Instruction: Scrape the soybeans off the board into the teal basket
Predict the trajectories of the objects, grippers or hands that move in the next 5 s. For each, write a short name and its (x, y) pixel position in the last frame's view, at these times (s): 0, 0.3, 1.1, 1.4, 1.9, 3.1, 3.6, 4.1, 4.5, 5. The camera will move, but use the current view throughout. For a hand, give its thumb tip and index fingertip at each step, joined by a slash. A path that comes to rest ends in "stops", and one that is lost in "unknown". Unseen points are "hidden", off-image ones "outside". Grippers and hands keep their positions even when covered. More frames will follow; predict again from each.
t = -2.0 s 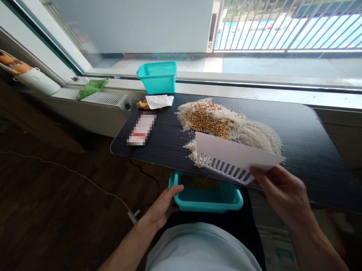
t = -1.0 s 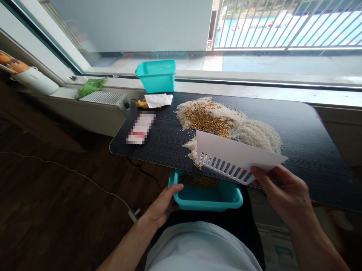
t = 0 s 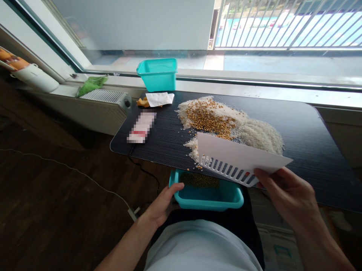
white slotted plastic scraper: (237, 158) (236, 159) (234, 161) (234, 164) (234, 165) (239, 152) (229, 150) (233, 155) (226, 155) (228, 158)
right hand: (251, 169)/(252, 165) (251, 169)/(251, 163) (250, 171)/(250, 164) (250, 173)/(251, 166) (250, 176)/(250, 171) (252, 164)/(252, 165) (246, 159)/(245, 158) (248, 168)/(248, 165) (243, 165)/(241, 163) (245, 169)/(244, 170)

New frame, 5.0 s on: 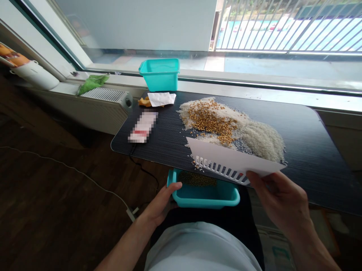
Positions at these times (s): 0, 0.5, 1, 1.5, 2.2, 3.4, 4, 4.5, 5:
white slotted plastic scraper: (230, 160) (229, 159) (234, 166) (241, 160) (248, 164) (248, 148) (244, 157) (249, 159) (271, 174)
teal basket with soybeans: (203, 189) (202, 188) (201, 188) (201, 186) (206, 191) (226, 200) (227, 201) (232, 204) (212, 196)
left hand: (181, 181)/(184, 182) (180, 181)/(183, 182) (180, 181)/(183, 182) (178, 181)/(182, 181) (183, 181)/(185, 185) (204, 183)/(203, 183) (202, 185)/(204, 186) (206, 188)/(209, 188) (188, 181)/(192, 184)
right hand: (248, 171)/(247, 171) (247, 172)/(245, 172) (251, 180)/(251, 177) (255, 180)/(257, 174) (261, 184)/(261, 179) (264, 162)/(261, 160) (265, 169)/(260, 166) (270, 173)/(267, 170) (291, 189)/(291, 184)

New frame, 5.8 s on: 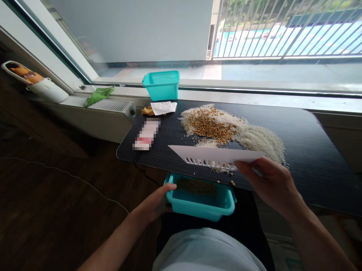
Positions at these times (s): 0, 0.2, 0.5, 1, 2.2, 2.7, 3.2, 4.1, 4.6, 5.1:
white slotted plastic scraper: (215, 157) (259, 163) (288, 182) (259, 176) (271, 174) (268, 167) (275, 170) (287, 175) (281, 179) (272, 166)
teal basket with soybeans: (200, 196) (215, 203) (243, 217) (236, 214) (228, 208) (229, 209) (230, 209) (234, 211) stops
left hand: (176, 184)/(182, 186) (190, 190)/(194, 191) (212, 198)/(213, 199) (207, 197)/(208, 198) (202, 193)/(204, 195) (203, 195)/(206, 193) (204, 195)/(207, 194) (208, 196)/(211, 197) stops
right hand: (239, 163)/(234, 164) (282, 174)/(281, 174) (312, 200)/(309, 193) (283, 187)/(279, 181) (297, 190)/(296, 183) (288, 177)/(286, 173) unknown

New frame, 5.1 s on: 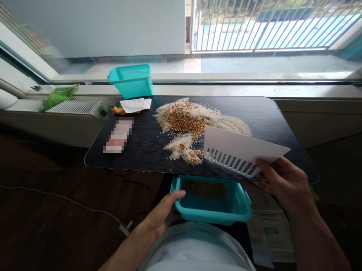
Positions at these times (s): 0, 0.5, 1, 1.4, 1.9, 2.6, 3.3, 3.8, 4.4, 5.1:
white slotted plastic scraper: (239, 151) (234, 151) (225, 152) (231, 154) (226, 156) (226, 158) (221, 161) (226, 163) (232, 160) (242, 153)
teal basket with soybeans: (212, 199) (211, 199) (210, 199) (209, 198) (207, 197) stops
right hand: (255, 158)/(254, 155) (248, 157)/(248, 154) (242, 158)/(241, 155) (246, 159)/(246, 155) (242, 161)/(242, 156) (244, 162)/(243, 157) (239, 165)/(238, 161) (243, 167)/(242, 161) (248, 167)/(247, 160) (253, 162)/(254, 159)

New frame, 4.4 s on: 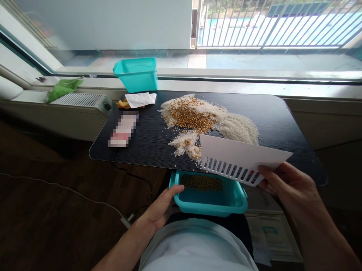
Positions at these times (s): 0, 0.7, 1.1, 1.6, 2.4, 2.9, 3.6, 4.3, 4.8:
white slotted plastic scraper: (239, 159) (250, 152) (230, 150) (234, 151) (230, 151) (227, 155) (225, 154) (238, 162) (230, 158)
right hand: (257, 166)/(256, 159) (261, 161)/(262, 159) (246, 157)/(246, 155) (248, 158)/(248, 154) (245, 158)/(246, 155) (244, 160)/(244, 156) (241, 160)/(241, 157) (254, 167)/(254, 160) (248, 164)/(247, 158)

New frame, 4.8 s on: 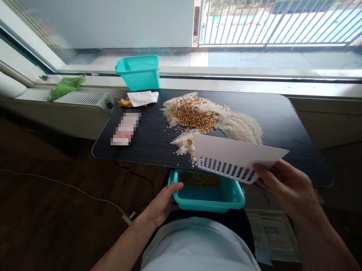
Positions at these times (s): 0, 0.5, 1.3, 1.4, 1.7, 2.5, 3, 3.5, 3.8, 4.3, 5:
white slotted plastic scraper: (233, 157) (214, 152) (180, 154) (181, 159) (217, 157) (225, 155) (215, 153) (214, 159) (209, 154) (208, 156) (261, 149)
teal basket with soybeans: (206, 190) (206, 191) (180, 183) (178, 184) (187, 184) (204, 188) (198, 187) (197, 187) (196, 186) (191, 186) (216, 193)
left hand: (183, 182)/(186, 184) (182, 182)/(185, 182) (159, 178)/(164, 177) (157, 179)/(162, 177) (166, 179)/(170, 179) (181, 181)/(184, 180) (175, 180)/(178, 181) (174, 180)/(177, 181) (173, 179)/(176, 180) (169, 179)/(173, 180) (191, 182)/(194, 183)
right hand: (251, 164)/(251, 158) (231, 158)/(230, 153) (201, 158)/(196, 156) (202, 161)/(198, 160) (232, 168)/(231, 163) (240, 163)/(240, 159) (232, 161)/(230, 156) (230, 167)/(228, 164) (224, 167)/(221, 162) (222, 170)/(221, 165) (274, 162)/(276, 161)

